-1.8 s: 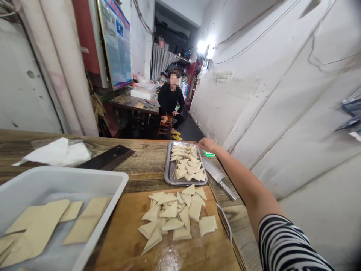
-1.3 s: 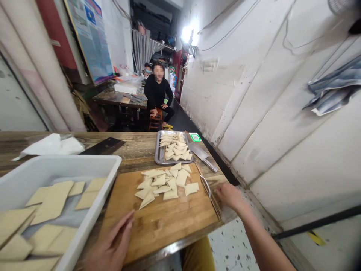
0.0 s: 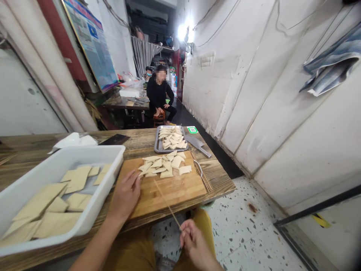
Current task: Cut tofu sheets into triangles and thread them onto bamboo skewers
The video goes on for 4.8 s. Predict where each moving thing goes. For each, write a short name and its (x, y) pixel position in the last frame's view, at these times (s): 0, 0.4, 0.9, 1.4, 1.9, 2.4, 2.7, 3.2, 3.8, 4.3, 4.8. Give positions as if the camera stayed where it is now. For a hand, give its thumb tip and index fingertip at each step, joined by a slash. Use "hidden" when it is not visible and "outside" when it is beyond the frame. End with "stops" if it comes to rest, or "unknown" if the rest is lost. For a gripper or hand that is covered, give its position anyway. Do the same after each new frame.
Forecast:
bamboo skewer: hidden (167, 218) (157, 204) (151, 201) (150, 202) (151, 204) (151, 204) (151, 205) (152, 205) (155, 205) (155, 206)
tofu triangle: (143, 174) (140, 180) (137, 177) (134, 178) (134, 180) (139, 181) (140, 182) (140, 182) (139, 182) (146, 184) (147, 183)
left hand: (140, 180)/(143, 174) (137, 181)/(137, 176) (134, 178)/(135, 176) (132, 179)/(132, 176) (130, 173)/(142, 170) (133, 176)/(143, 172) (134, 176)/(144, 173) (135, 177)/(145, 174) (136, 177)/(144, 175) (145, 181)/(150, 177) (145, 182)/(146, 180)

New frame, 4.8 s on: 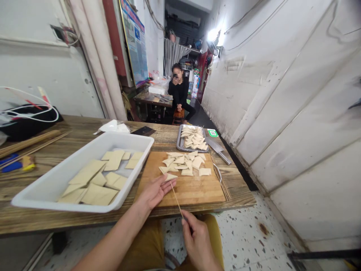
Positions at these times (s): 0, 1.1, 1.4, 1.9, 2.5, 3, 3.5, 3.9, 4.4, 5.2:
bamboo skewer: (177, 202) (177, 200) (178, 201) (179, 202) (181, 198) (190, 194) (190, 196) (186, 196) (177, 201) (177, 202)
tofu triangle: (170, 178) (172, 180) (174, 181) (175, 184) (181, 190) (191, 196) (191, 201) (188, 203) (180, 208) (181, 209)
tofu triangle: (164, 170) (164, 170) (164, 170) (164, 170) (164, 170) (164, 170) (165, 169) (164, 170) (166, 175) (169, 177)
left hand: (168, 176)/(169, 174) (169, 179)/(170, 178) (171, 180)/(172, 180) (173, 182)/(174, 182) (179, 188)/(180, 188) (180, 181)/(178, 176) (168, 171)/(165, 171) (162, 170)/(161, 169) (167, 175)/(165, 171) (165, 176)/(166, 174)
right hand: (184, 220)/(177, 212) (184, 219)/(177, 211) (185, 218)/(178, 210) (185, 219)/(177, 210) (186, 213)/(178, 211) (193, 203)/(188, 212) (193, 209)/(187, 214) (190, 211)/(184, 218) (184, 217)/(176, 222) (184, 216)/(177, 222)

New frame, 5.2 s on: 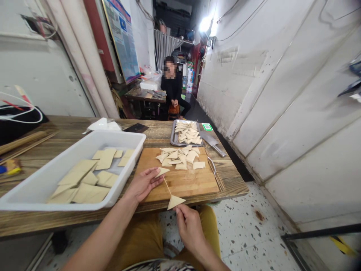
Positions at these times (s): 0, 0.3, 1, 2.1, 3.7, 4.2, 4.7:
bamboo skewer: (171, 195) (171, 196) (172, 195) (175, 193) (187, 188) (185, 188) (183, 189)
tofu triangle: (175, 202) (175, 202) (176, 201) (177, 199) (188, 192) (187, 193) (185, 195)
tofu triangle: (162, 172) (163, 172) (166, 174) (171, 176) (186, 184) (185, 185) (182, 186)
left hand: (159, 171)/(159, 169) (160, 172)/(161, 170) (162, 175)/(163, 172) (168, 175)/(168, 173) (176, 165)/(178, 163) (165, 165)/(165, 164) (164, 167)/(164, 161)
right hand: (178, 208)/(172, 214) (178, 208)/(171, 215) (178, 208)/(171, 215) (180, 206)/(175, 214) (191, 198)/(186, 206) (189, 200)/(184, 206) (186, 201)/(181, 207)

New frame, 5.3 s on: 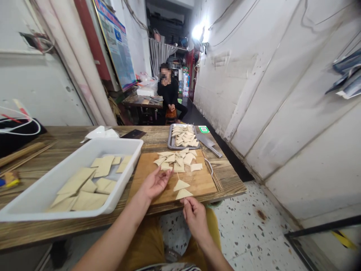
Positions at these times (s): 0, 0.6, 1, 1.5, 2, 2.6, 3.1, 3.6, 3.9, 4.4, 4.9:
tofu triangle: (183, 194) (186, 194) (185, 195) (178, 199) (180, 200) (181, 200) (180, 200) (181, 198) (181, 197) (180, 199) (176, 191)
tofu triangle: (180, 185) (183, 185) (183, 186) (175, 190) (176, 191) (177, 191) (177, 192) (178, 189) (178, 188) (177, 190) (173, 183)
tofu triangle: (165, 167) (164, 168) (160, 162) (167, 167) (167, 170) (168, 172) (170, 172) (174, 173) (173, 174) (172, 176) (169, 175)
left hand: (163, 168)/(168, 167) (163, 164)/(167, 166) (164, 164)/(161, 163) (165, 169)/(164, 167) (165, 170)/(166, 169) (167, 172)/(167, 170) (167, 172)/(167, 171) (170, 175)/(171, 171) (171, 172)/(171, 171) (171, 175)/(171, 173) (166, 173)/(168, 171)
right hand: (184, 199)/(180, 206) (187, 199)/(182, 206) (186, 201)/(181, 206) (180, 205)/(174, 210) (182, 206)/(175, 210) (182, 206)/(177, 214) (182, 206)/(179, 215) (183, 204)/(179, 213) (183, 203)/(177, 210) (183, 205)/(177, 214) (182, 204)/(178, 209)

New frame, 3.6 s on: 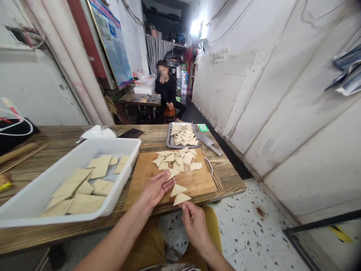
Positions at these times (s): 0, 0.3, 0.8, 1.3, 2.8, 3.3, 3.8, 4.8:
bamboo skewer: (179, 193) (179, 193) (178, 194) (174, 189) (190, 134) (186, 134) hidden hidden
tofu triangle: (181, 199) (181, 197) (180, 199) (176, 192) (190, 134) (187, 136) hidden hidden
tofu triangle: (178, 190) (178, 188) (177, 190) (172, 183) (187, 138) (187, 141) hidden hidden
tofu triangle: (173, 173) (172, 174) (172, 177) (168, 175) (184, 142) (186, 145) hidden hidden
right hand: (183, 204)/(179, 214) (183, 204)/(177, 211) (183, 206)/(177, 215) (182, 204)/(178, 210) (199, 126)/(199, 128) (182, 125)/(182, 123) (216, 158)/(218, 161) (227, 180)/(223, 181)

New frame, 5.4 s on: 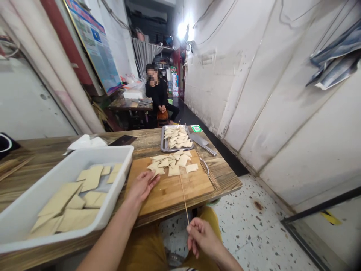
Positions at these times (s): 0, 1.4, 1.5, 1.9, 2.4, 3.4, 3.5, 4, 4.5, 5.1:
bamboo skewer: (185, 202) (169, 201) (168, 202) (167, 199) (167, 199) (167, 201) (168, 200) (168, 200) (169, 200) (177, 195)
tofu triangle: (158, 172) (158, 174) (158, 175) (158, 177) (158, 178) (160, 180) (161, 181) (161, 181) (165, 183) (175, 187)
left hand: (154, 172)/(150, 174) (155, 178)/(153, 177) (154, 178)/(154, 176) (154, 178)/(154, 177) (155, 179)/(155, 177) (157, 181)/(156, 180) (159, 182)/(158, 181) (159, 179)/(159, 178) (162, 181)/(163, 180) (173, 187)/(175, 186)
right hand: (186, 225)/(189, 232) (176, 219)/(172, 210) (177, 220)/(172, 211) (178, 219)/(171, 210) (177, 220)/(171, 210) (175, 219)/(170, 210) (175, 219)/(170, 209) (174, 217)/(168, 211) (174, 217)/(168, 208) (179, 205)/(172, 201)

